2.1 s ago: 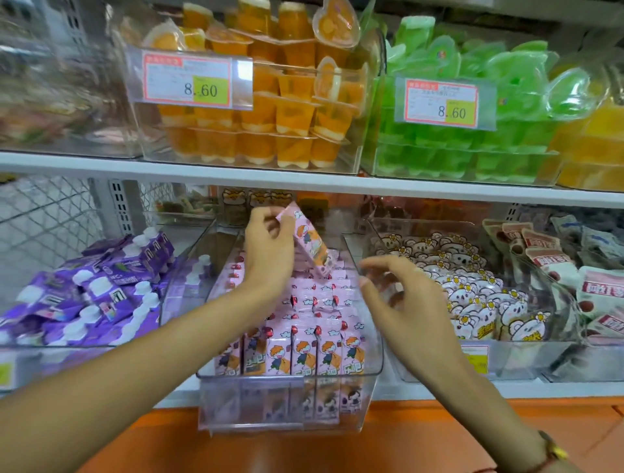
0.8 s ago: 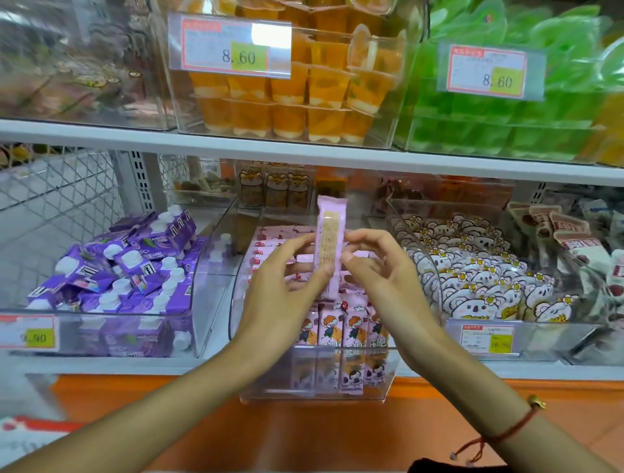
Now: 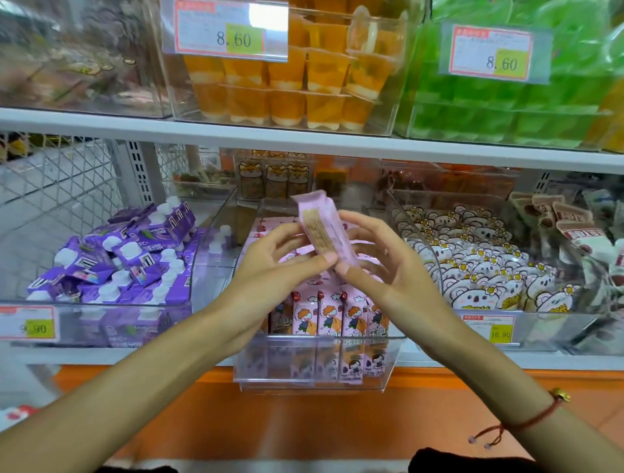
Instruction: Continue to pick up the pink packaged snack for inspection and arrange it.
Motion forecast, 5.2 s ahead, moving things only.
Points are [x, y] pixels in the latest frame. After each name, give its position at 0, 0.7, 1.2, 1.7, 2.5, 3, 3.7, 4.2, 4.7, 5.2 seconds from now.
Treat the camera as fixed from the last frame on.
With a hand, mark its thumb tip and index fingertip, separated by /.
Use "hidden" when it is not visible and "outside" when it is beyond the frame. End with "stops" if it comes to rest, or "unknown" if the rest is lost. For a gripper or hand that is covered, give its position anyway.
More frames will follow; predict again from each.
pink cartoon snack packet: [327, 232] [351, 218] [342, 215] [348, 211] hidden hidden hidden hidden hidden hidden
pink cartoon snack packet: hidden hidden hidden hidden [356, 236] [333, 200] [342, 248] [348, 242] [349, 259] [334, 244]
left hand: [336, 256]/[328, 225] [322, 246]/[320, 215] [342, 221]/[332, 202] [358, 214]/[351, 198] [363, 235]/[358, 231] [314, 170]/[311, 172] [307, 236]/[316, 212] [337, 264]/[343, 237] [346, 246]/[355, 263] [332, 268]/[341, 235]
right hand: [334, 264]/[335, 215] [379, 222]/[382, 212] [342, 312]/[333, 294] [346, 314]/[336, 299] [345, 309]/[332, 294] [347, 307]/[332, 291] [334, 251]/[338, 241] [352, 247]/[342, 231] [353, 237]/[351, 248] [340, 268]/[343, 237]

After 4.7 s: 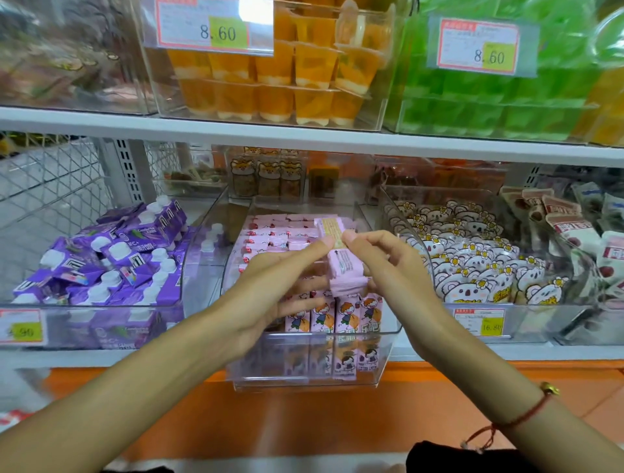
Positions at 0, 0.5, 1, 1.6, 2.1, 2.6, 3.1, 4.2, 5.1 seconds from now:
pink cartoon snack packet: [340, 256] [325, 241] [319, 241] [312, 210] [339, 225] [353, 223] hidden hidden hidden
pink cartoon snack packet: hidden hidden hidden hidden hidden hidden [357, 240] [324, 236] [337, 241]
left hand: [337, 243]/[346, 260] [324, 265]/[332, 231] [319, 232]/[284, 195] [309, 217]/[303, 194] [338, 230]/[345, 208] [360, 228]/[350, 214] [359, 240]/[354, 241] [303, 216]/[307, 195] [338, 261]/[333, 222]
right hand: [344, 233]/[342, 244] [331, 265]/[333, 234] [346, 245]/[354, 222] [338, 287]/[330, 260] [332, 305]/[322, 285] [343, 303]/[326, 291] [384, 268]/[371, 251] [313, 244]/[312, 228] [328, 249]/[342, 231]

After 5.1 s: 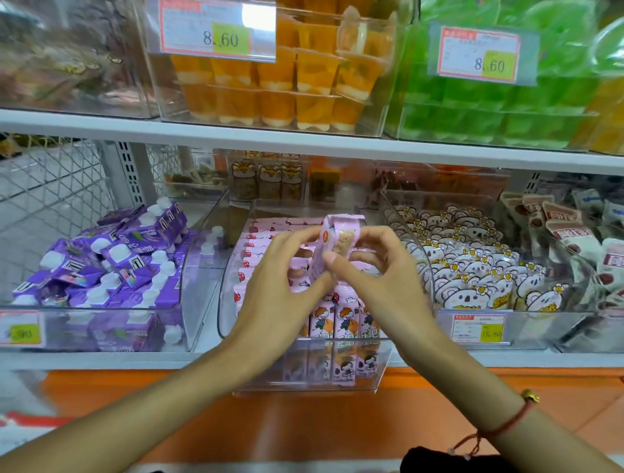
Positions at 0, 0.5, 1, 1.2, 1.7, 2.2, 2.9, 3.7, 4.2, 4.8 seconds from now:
pink cartoon snack packet: [336, 246] [330, 243] [329, 265] [317, 236] [319, 238] [335, 220] [334, 232] hidden hidden hidden
pink cartoon snack packet: hidden hidden hidden hidden hidden hidden hidden hidden [365, 273] [337, 227]
left hand: [338, 266]/[333, 227] [327, 262]/[327, 223] [322, 244]/[330, 254] [314, 243]/[318, 227] [314, 237]/[300, 227] [310, 246]/[308, 209] [332, 238]/[340, 216] [359, 237]/[358, 234] [371, 271]/[369, 268] [325, 199]/[330, 187]
right hand: [328, 254]/[342, 236] [335, 265]/[339, 248] [332, 250]/[324, 246] [322, 274]/[324, 230] [324, 268]/[334, 230] [370, 234]/[388, 215] [327, 315]/[321, 284] [384, 288]/[377, 256] [386, 286]/[380, 256] [335, 245]/[333, 215]

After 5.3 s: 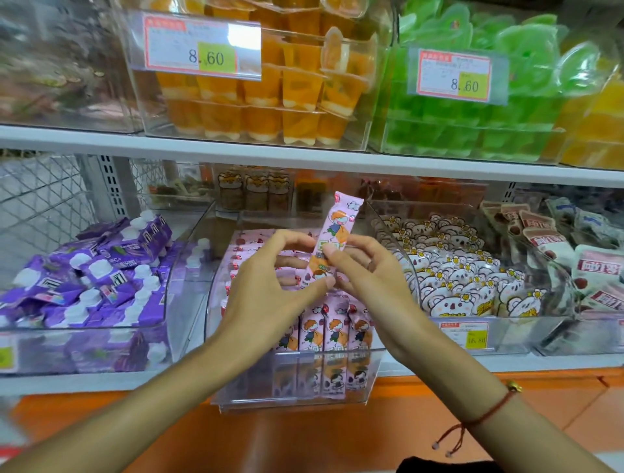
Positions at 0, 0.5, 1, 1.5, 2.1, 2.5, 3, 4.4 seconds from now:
pink cartoon snack packet: [331, 240] [331, 247] [323, 263] [324, 258] [311, 232] [342, 231] [323, 232] hidden
left hand: [335, 278]/[321, 243] [332, 277]/[324, 240] [314, 254]/[325, 260] [317, 273]/[323, 240] [319, 250]/[309, 229] [312, 242]/[297, 201] [313, 236]/[303, 224] [368, 302]/[359, 297]
right hand: [326, 246]/[328, 237] [328, 253]/[342, 233] [337, 248]/[319, 243] [324, 278]/[328, 236] [312, 280]/[328, 220] [374, 229]/[366, 229] [371, 272]/[383, 250] [373, 282]/[366, 265]

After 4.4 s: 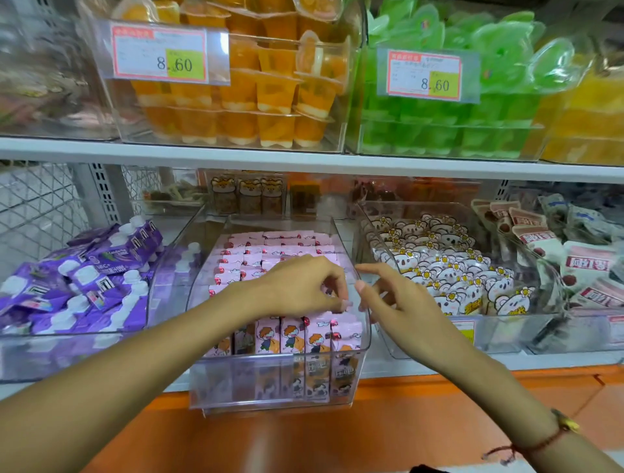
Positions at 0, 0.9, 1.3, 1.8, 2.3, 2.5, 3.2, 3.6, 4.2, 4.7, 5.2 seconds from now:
pink cartoon snack packet: [344, 304] [295, 260] [318, 248] [312, 248] [310, 268] [307, 234] [361, 235] [340, 249] hidden hidden hidden
pink cartoon snack packet: hidden hidden hidden hidden hidden hidden hidden hidden hidden [347, 308] [308, 230]
left hand: [351, 303]/[343, 298] [278, 230]/[279, 222] [315, 287]/[311, 243] [315, 269]/[306, 239] [307, 251]/[315, 258] [305, 253]/[306, 220] [322, 284]/[314, 249] [320, 300]/[319, 280] [320, 275]/[328, 271] [352, 306]/[347, 309] [302, 196]/[305, 194]
right hand: [355, 283]/[348, 266] [294, 283]/[298, 250] [304, 260]/[322, 246] [306, 260]/[320, 239] [311, 247]/[306, 247] [313, 260]/[313, 230] [371, 230]/[381, 219] [341, 248]/[346, 228] [345, 267]/[345, 249] [354, 286]/[347, 262] [301, 243]/[295, 228]

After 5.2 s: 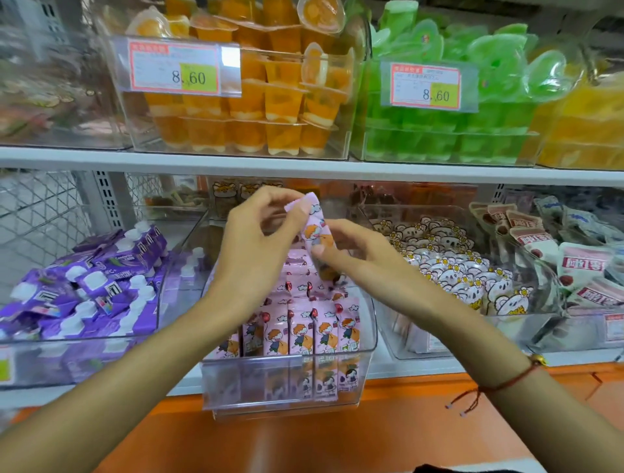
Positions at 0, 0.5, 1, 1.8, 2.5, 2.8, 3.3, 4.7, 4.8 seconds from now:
pink cartoon snack packet: [316, 234] [312, 247] [310, 251] [304, 259] [374, 232] [358, 251] hidden hidden hidden
pink cartoon snack packet: [349, 350] [349, 350] [349, 350] [349, 350] [349, 350] [349, 350] [349, 350] [316, 252] [317, 252]
left hand: [310, 201]/[314, 200] [325, 276]/[307, 238] [316, 264]/[312, 236] [296, 278]/[308, 240] [333, 299]/[328, 270] [350, 313]/[347, 295] [350, 314]/[346, 299] [318, 274]/[314, 244] [323, 272]/[315, 239]
right hand: [310, 247]/[302, 233] [308, 249]/[303, 250] [312, 251]/[310, 232] [305, 281]/[309, 245] [380, 221]/[401, 209] [356, 253]/[365, 234] [333, 273]/[332, 266] [325, 252]/[322, 226] [322, 257]/[328, 231]

